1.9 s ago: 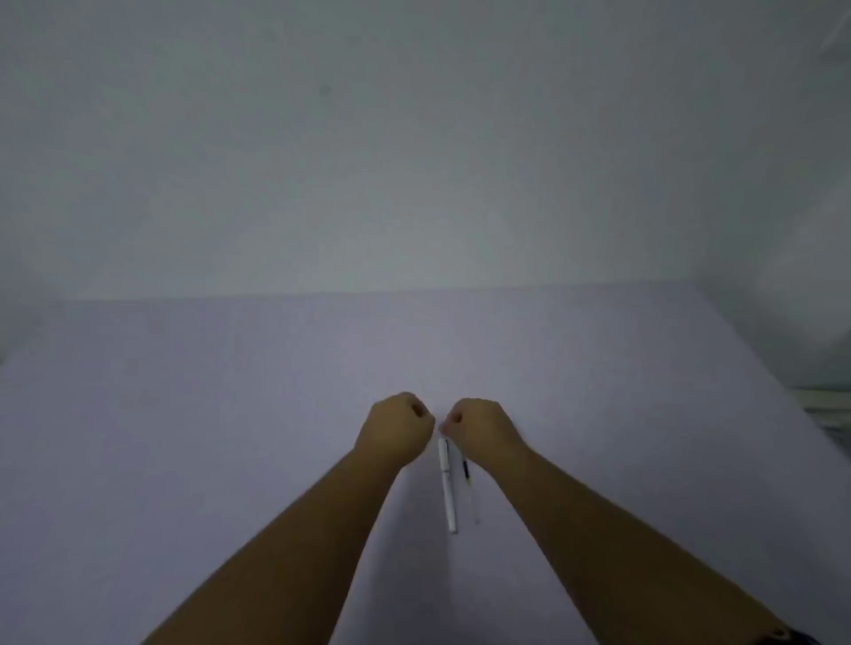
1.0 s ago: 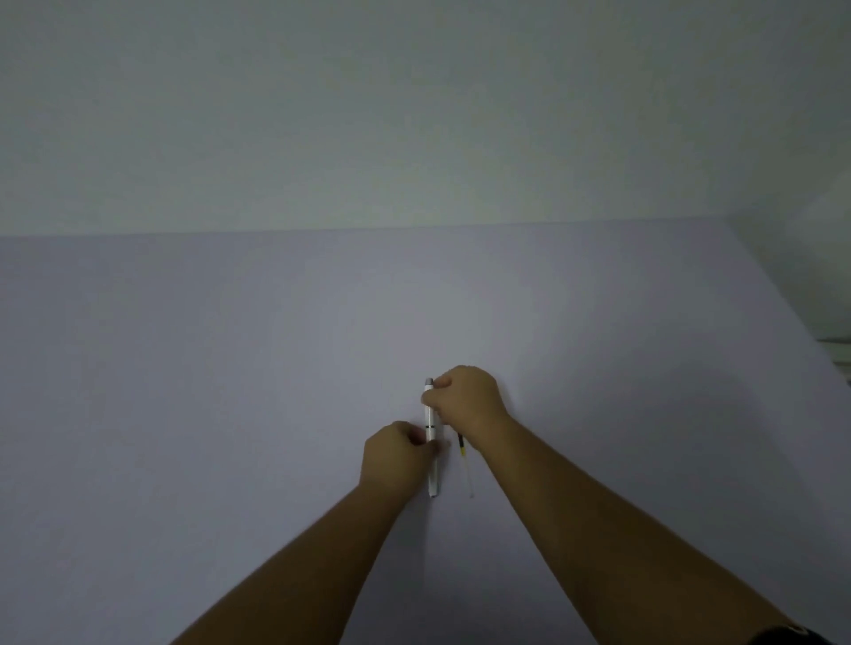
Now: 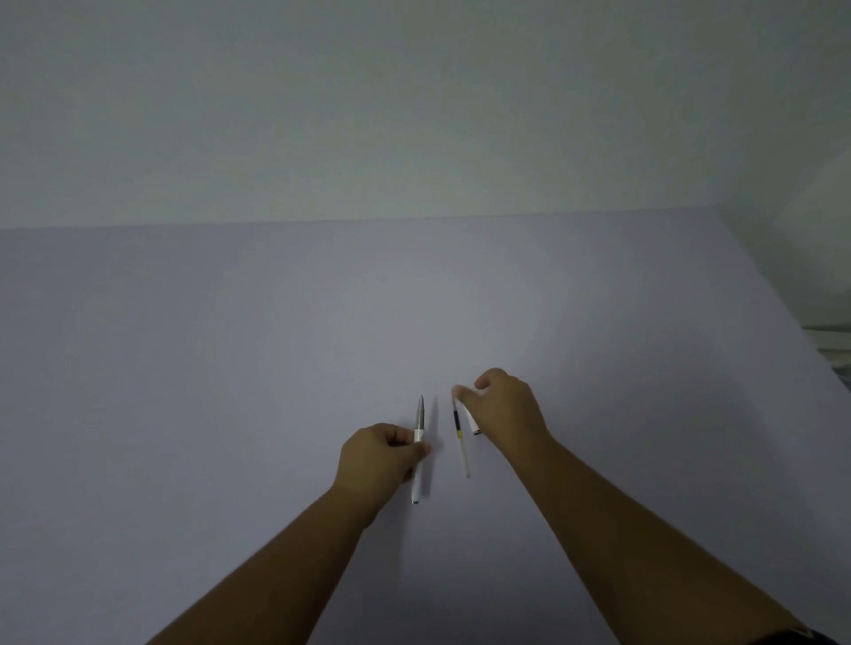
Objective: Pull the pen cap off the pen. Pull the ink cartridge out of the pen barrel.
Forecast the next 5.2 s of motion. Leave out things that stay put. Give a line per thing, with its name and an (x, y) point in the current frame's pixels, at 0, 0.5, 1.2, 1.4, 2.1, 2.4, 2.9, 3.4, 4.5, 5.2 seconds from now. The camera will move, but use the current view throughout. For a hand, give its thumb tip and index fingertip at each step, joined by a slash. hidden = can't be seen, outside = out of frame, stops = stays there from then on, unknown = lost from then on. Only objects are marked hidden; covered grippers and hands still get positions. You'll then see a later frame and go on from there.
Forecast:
white pen barrel: (418, 468) (421, 465) (424, 467) (421, 465) (426, 473) (424, 474) (424, 469) (424, 469) (437, 454) (432, 471)
silver pen tip section: (420, 412) (432, 406) (433, 405) (432, 403) (439, 409) (436, 410) (436, 403) (439, 404) (452, 389) (498, 421)
left hand: (425, 441)/(421, 448) (430, 434)/(430, 445) (432, 433)/(432, 443) (430, 434)/(429, 441) (436, 439)/(436, 447) (435, 441)/(433, 450) (435, 438)/(432, 446) (436, 436)/(432, 446) (448, 422)/(444, 429) (443, 440)/(441, 443)
right hand: (456, 384)/(476, 389) (422, 409)/(426, 419) (425, 411)/(428, 416) (417, 404)/(433, 412) (420, 414)/(430, 417) (422, 416)/(430, 419) (427, 413)/(419, 401) (422, 411)/(430, 407) (439, 398)/(441, 396) (497, 423)/(503, 428)

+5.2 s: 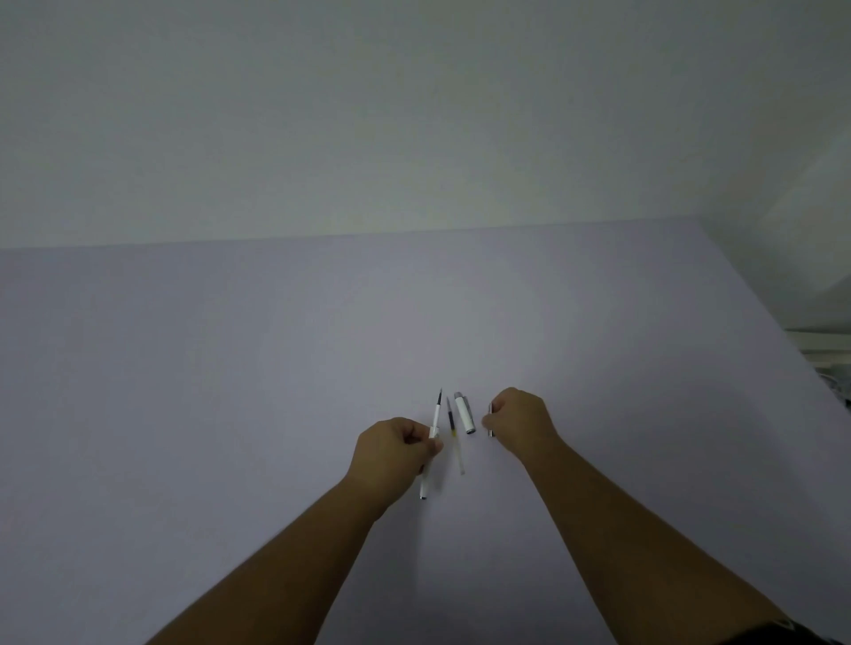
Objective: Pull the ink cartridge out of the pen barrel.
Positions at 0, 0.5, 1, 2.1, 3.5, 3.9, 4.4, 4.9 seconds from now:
white pen barrel: (427, 465) (424, 460) (403, 452) (399, 448) (421, 424) (430, 418) (435, 420) (427, 423)
white ink cartridge: (437, 410) (431, 406) (441, 428) (436, 447) stops
clear ink cartridge with yellow band: (455, 434) (455, 434) (455, 434) (455, 434) (453, 368) (448, 391) (449, 392) (440, 396)
left hand: (437, 436)/(435, 439) (432, 431)/(429, 435) (408, 424)/(400, 427) (366, 406)/(380, 420) (426, 429)/(418, 421) (431, 423)/(427, 414) (435, 426)/(433, 418) (428, 429)/(425, 422)
right hand: (489, 421)/(496, 427) (434, 396)/(439, 410) (433, 403)/(439, 416) (465, 390)/(470, 412) (450, 376)/(448, 378) (452, 368)/(447, 374) (475, 369)/(477, 388) (485, 410)/(499, 433)

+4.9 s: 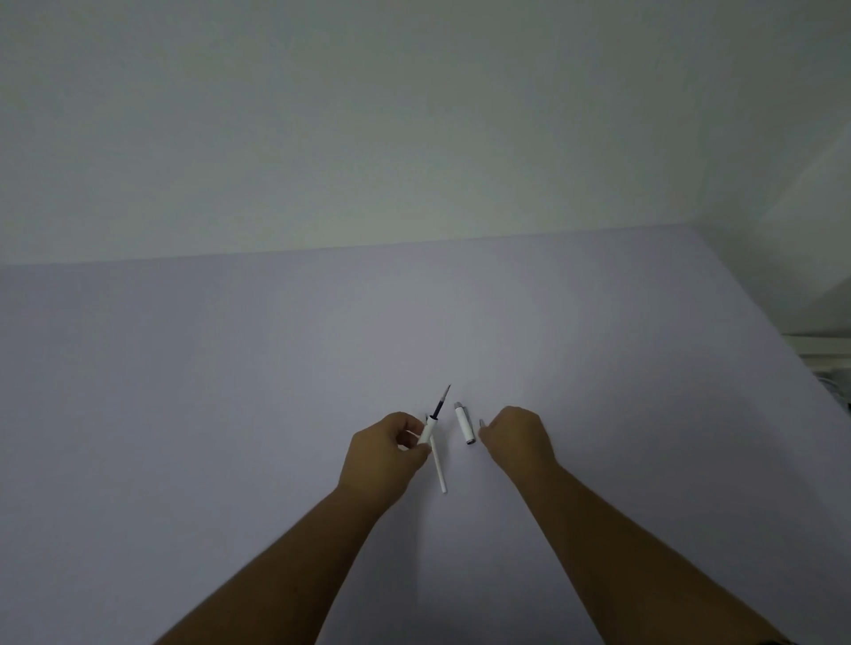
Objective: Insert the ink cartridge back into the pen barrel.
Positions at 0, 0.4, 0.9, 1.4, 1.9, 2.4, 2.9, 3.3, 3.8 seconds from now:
white pen barrel: (425, 434) (424, 429) (427, 426) (429, 424) (431, 420) (436, 421) (438, 426) (441, 419) (448, 419)
silver pen tip section: (481, 427) (480, 368) (474, 373) (466, 382) (456, 391) (461, 390) (465, 396) (469, 389) (476, 391)
left hand: (427, 440)/(424, 433) (424, 433)/(421, 423) (426, 430)/(424, 418) (428, 428)/(426, 416) (431, 423)/(426, 412) (436, 422)/(430, 412) (438, 427)/(433, 415) (442, 419)/(435, 407) (449, 421)/(440, 408)
right hand: (484, 420)/(498, 443) (482, 362)/(475, 363) (476, 363)/(472, 360) (469, 372)/(468, 368) (451, 384)/(443, 378) (445, 382)/(442, 385) (444, 385)/(449, 401) (455, 383)/(444, 381) (459, 384)/(455, 388)

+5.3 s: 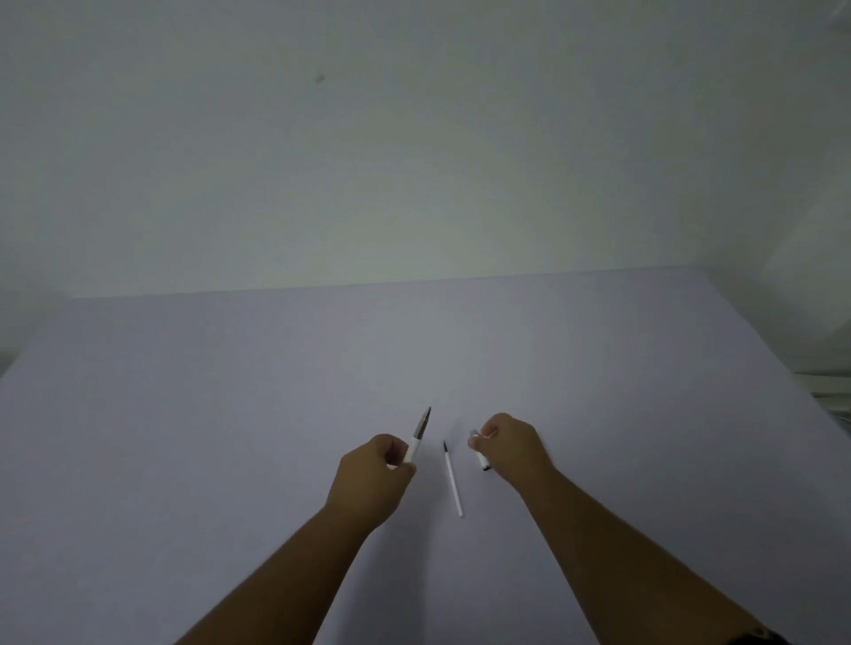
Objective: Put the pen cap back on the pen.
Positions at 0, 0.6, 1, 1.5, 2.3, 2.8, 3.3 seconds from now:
white pen barrel: (411, 453) (409, 451) (417, 446) (427, 440) (428, 483) stops
white pen cap: (480, 452) (474, 407) (470, 405) (460, 413) (429, 438) stops
silver pen tip section: (423, 423) (432, 429) (441, 428) hidden hidden hidden hidden
left hand: (410, 459)/(405, 457) (405, 452)/(406, 446) (414, 447)/(417, 441) (418, 434)/(419, 428) (439, 478)/(425, 475) stops
right hand: (471, 438)/(484, 437) (468, 415)/(473, 399) (465, 409)/(473, 393) (451, 420)/(453, 404) (455, 482)/(459, 471) stops

